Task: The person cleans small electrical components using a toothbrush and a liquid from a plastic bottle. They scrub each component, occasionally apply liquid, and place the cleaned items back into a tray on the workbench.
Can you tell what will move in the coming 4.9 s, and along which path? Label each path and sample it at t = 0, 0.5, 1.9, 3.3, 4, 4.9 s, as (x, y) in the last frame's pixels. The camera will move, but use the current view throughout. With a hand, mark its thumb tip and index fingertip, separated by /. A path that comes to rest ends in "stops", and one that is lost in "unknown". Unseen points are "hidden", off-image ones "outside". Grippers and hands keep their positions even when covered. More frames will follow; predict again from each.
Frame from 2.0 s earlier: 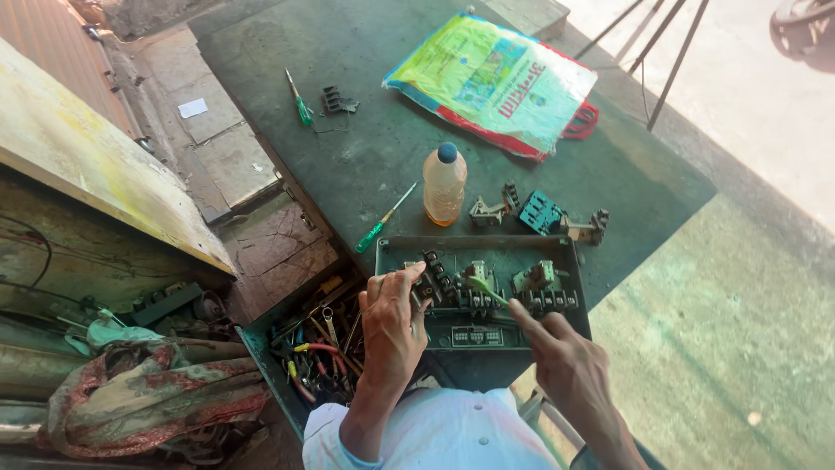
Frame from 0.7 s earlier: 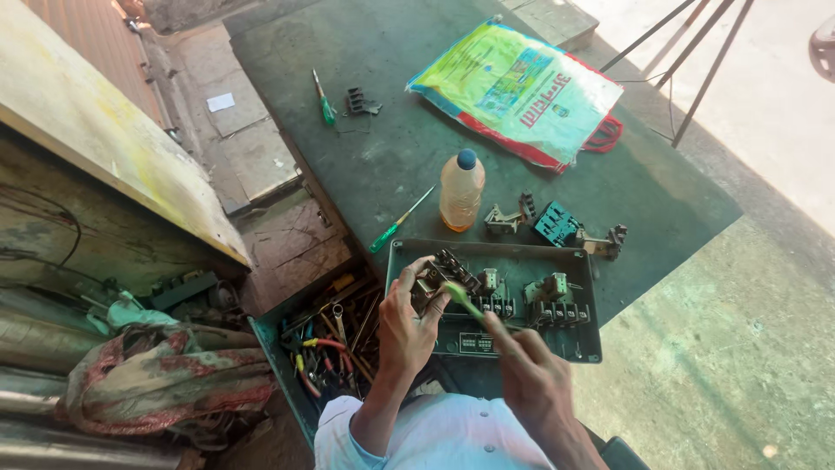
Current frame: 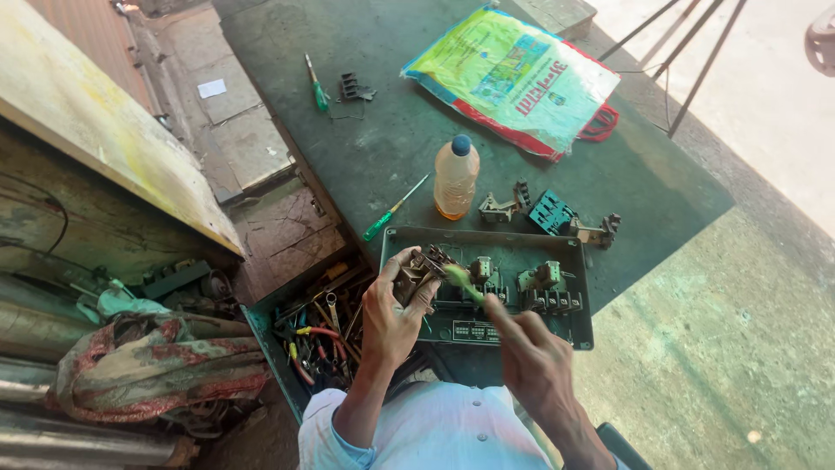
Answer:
green toothbrush: (474, 291) (489, 283) (511, 298) (467, 305) (474, 313) (485, 300)
metal contactor part with black terminals: (420, 273) (431, 295) (427, 301) (442, 295) (437, 290) (446, 291)
left hand: (436, 282)/(419, 252) (413, 283)/(439, 275) (419, 327)/(434, 280) (460, 307)/(435, 283) (462, 297)/(428, 284) (456, 303)/(439, 259)
right hand: (511, 340)/(497, 310) (521, 318)/(505, 286) (530, 341)/(519, 303) (505, 353)/(490, 306) (501, 354)/(485, 311) (503, 345)/(494, 306)

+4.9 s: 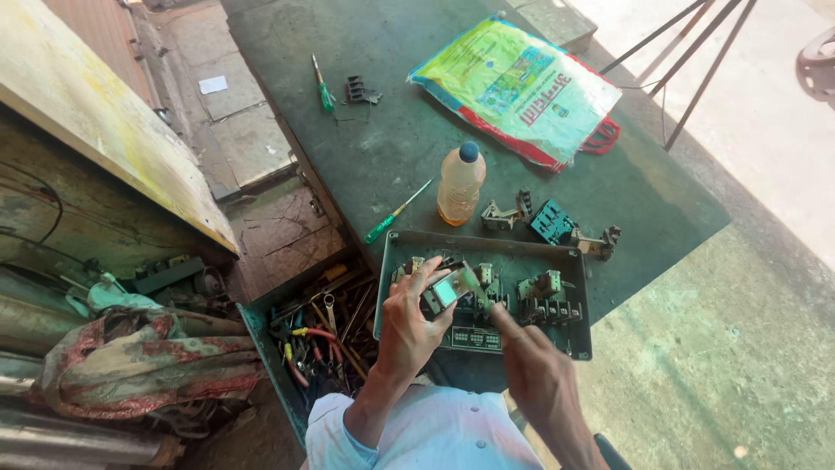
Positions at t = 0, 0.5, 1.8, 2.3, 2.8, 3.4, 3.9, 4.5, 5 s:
green toothbrush: (485, 298) (472, 300) (456, 301) (451, 300) (475, 290) (511, 297) (481, 289) (508, 300) (523, 308)
metal contactor part with black terminals: (446, 287) (452, 281) (445, 257) (459, 260) (454, 267) (445, 273) (440, 287) (449, 291) (469, 287)
left hand: (456, 300)/(440, 255) (458, 301)/(444, 261) (425, 253)/(423, 248) (436, 264)/(432, 259) (432, 265)/(429, 258) (415, 277)/(433, 271) (419, 287)/(432, 277) (436, 307)/(432, 276) (474, 301)/(463, 269)
right hand: (501, 343)/(494, 304) (495, 347)/(484, 308) (483, 347)/(470, 304) (495, 351)/(469, 312) (501, 331)/(490, 297) (528, 337)/(519, 303) (505, 339)/(501, 305) (527, 361)/(524, 325) (547, 344)/(538, 304)

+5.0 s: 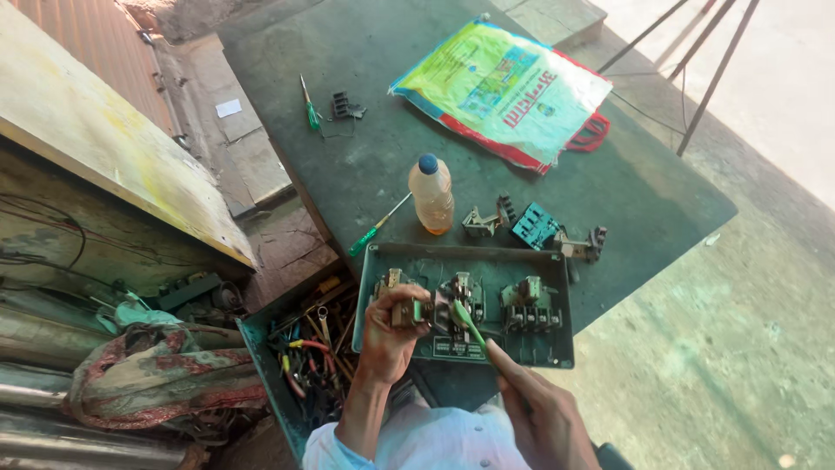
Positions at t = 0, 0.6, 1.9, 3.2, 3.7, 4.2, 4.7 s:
green toothbrush: (476, 334) (481, 328) (475, 331) (512, 293) (492, 320) (503, 307) (577, 293)
metal contactor part with black terminals: (424, 313) (438, 324) (468, 299) (446, 313) (431, 309) (434, 308) (517, 239)
left hand: (429, 328)/(419, 295) (455, 338)/(440, 309) (479, 315)/(463, 281) (457, 325)/(435, 300) (442, 322)/(419, 295) (440, 326)/(417, 298) (520, 254)/(513, 226)
right hand: (501, 372)/(491, 330) (516, 383)/(505, 340) (519, 374)/(500, 335) (539, 336)/(522, 303) (524, 345)/(502, 313) (526, 335)/(504, 315) (598, 323)/(581, 301)

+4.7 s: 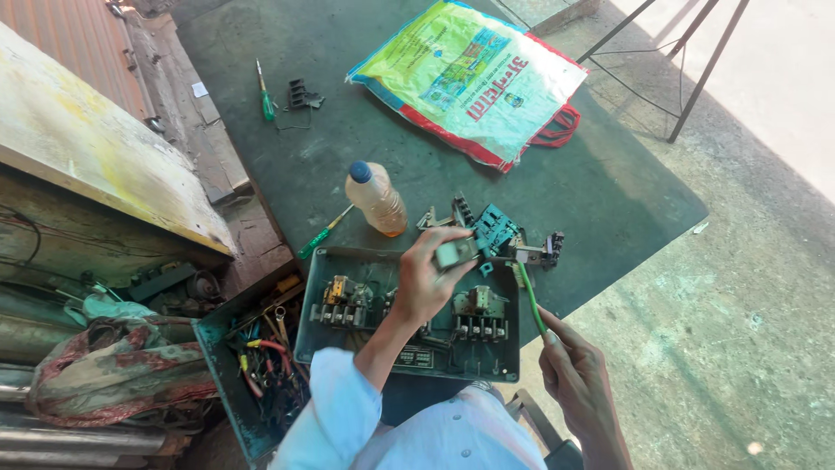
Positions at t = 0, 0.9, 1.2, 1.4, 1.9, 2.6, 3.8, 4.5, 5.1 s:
green toothbrush: (534, 304) (508, 248) (494, 257) (493, 253) (495, 258) (428, 327) (391, 392) hidden hidden
plastic bottle with blue cap: (376, 198) (376, 198) (376, 198) (376, 198) (376, 198) (376, 198) (390, 203) (459, 250) (461, 276)
metal contactor part with black terminals: (465, 251) (490, 187) stops
grey contactor part with black terminals: (445, 217) (459, 203) (465, 224) (462, 232) (441, 240) (378, 320) (388, 323) (387, 319) (390, 329)
left hand: (471, 263)/(464, 234) (468, 231)/(466, 198) (456, 245)/(452, 220) (452, 244)/(451, 228) (455, 265)/(426, 240) (389, 334)/(369, 326) (384, 350)/(354, 326) (378, 355)/(356, 327) (374, 356)/(358, 332)
right hand: (551, 337)/(539, 311) (521, 270)/(517, 250) (509, 277)/(502, 259) (508, 274)/(503, 255) (513, 286)/(509, 255) (452, 353)/(437, 321) (370, 217)/(396, 166) (444, 281)/(410, 223) (439, 306)/(375, 260)

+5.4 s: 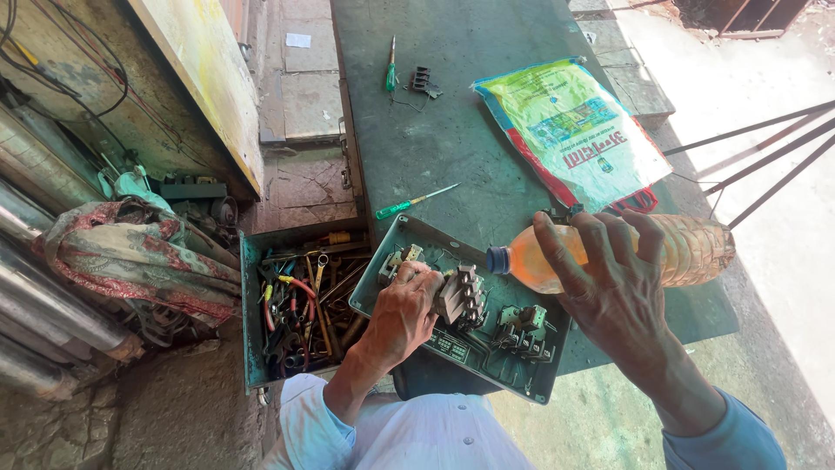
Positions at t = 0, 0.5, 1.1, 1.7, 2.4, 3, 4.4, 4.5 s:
plastic bottle with blue cap: (616, 253) (620, 253) (622, 257) (625, 257) (627, 258) (632, 266) stops
left hand: (432, 312)/(440, 282) (435, 314)/(445, 283) (435, 315)/(443, 287) (436, 313)/(446, 283) (436, 308)/(446, 281) (434, 301)/(447, 267) (446, 300)/(444, 265) (452, 301)/(444, 263)
right hand: (551, 281)/(537, 215) (557, 267)/(531, 219) (558, 274)/(531, 226) (560, 273)/(531, 226) (562, 277)/(532, 226) (563, 284)/(536, 234) stops

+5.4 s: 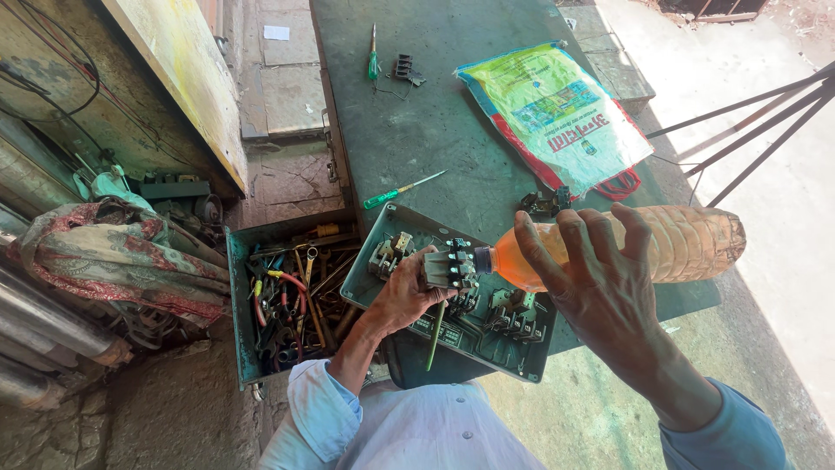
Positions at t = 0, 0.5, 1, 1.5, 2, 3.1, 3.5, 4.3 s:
green toothbrush: (437, 332) (438, 334) (435, 334) (432, 333) (427, 326) (427, 331) (415, 334) hidden
plastic bottle with blue cap: (613, 249) (613, 234) (601, 225) (585, 234) (593, 236) (579, 223) (575, 231) (535, 197)
grey contactor part with black terminals: (447, 268) (448, 273) (453, 275) (450, 270) (428, 250) (441, 263) (447, 262) (460, 258)
left hand: (457, 290)/(452, 269) (461, 298)/(455, 280) (462, 296)/(452, 270) (461, 289)/(448, 270) (442, 275)/(445, 247) (454, 275)/(453, 262) (455, 278)/(447, 260) (463, 281)/(448, 258)
right hand: (549, 265)/(517, 218) (548, 242)/(518, 198) (529, 236)/(507, 190) (513, 264)/(488, 205) (527, 251)/(496, 206) (511, 240)/(481, 195) (507, 255)/(489, 199) (515, 224)/(540, 158)

